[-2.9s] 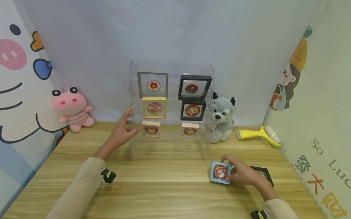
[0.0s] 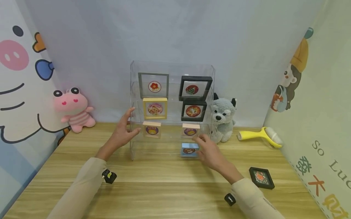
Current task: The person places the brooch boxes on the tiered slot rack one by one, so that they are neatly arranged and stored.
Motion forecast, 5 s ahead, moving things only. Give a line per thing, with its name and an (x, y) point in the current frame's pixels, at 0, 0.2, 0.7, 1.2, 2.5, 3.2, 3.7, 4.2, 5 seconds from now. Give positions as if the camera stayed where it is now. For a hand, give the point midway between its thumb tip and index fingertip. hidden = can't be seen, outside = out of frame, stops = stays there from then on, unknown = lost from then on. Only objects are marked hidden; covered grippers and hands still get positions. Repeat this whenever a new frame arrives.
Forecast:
small black brooch box: (262, 178) (262, 178) (262, 178) (262, 178) (257, 170) (254, 167) (248, 161) (220, 157) (165, 147)
right hand: (192, 143) (198, 143) (224, 151) (244, 160) (249, 164) (249, 162) (243, 156) (218, 150) (166, 143)

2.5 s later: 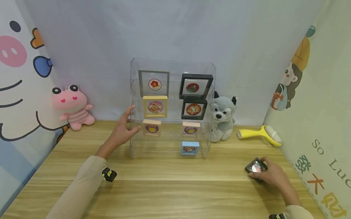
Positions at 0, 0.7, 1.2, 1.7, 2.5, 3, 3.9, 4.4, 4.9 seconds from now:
small black brooch box: (257, 168) (254, 166) (248, 160) (221, 155) (166, 145) (157, 146) (153, 148) stops
right hand: (248, 163) (248, 160) (243, 155) (218, 149) (166, 141) (158, 142) (156, 143) (160, 141) unknown

